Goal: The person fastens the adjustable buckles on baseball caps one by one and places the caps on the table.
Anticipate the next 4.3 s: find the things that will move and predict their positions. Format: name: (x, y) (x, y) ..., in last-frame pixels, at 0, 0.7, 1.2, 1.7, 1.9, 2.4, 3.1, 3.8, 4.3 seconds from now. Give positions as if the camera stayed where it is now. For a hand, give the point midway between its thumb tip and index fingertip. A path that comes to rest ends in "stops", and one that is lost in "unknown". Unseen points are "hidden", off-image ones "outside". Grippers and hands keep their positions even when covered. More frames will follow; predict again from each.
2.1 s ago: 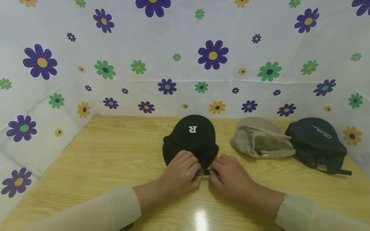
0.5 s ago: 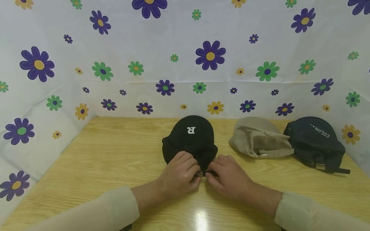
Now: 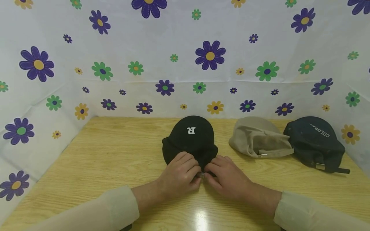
right hand: (198, 170) (202, 171) (202, 171) (198, 171) (198, 171) (202, 170) (204, 171) (208, 170) (200, 170)

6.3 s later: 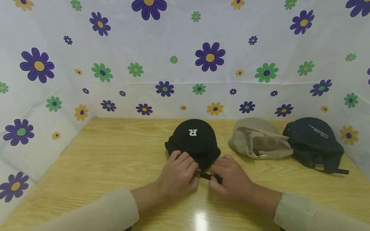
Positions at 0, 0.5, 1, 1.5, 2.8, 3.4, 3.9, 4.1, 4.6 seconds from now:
left hand: (188, 167) (189, 168) (190, 170) (192, 170) (191, 166) (189, 169) (162, 167) (149, 163) (132, 140)
right hand: (208, 173) (200, 172) (196, 175) (197, 173) (202, 166) (210, 161) (238, 164) (255, 160) (280, 139)

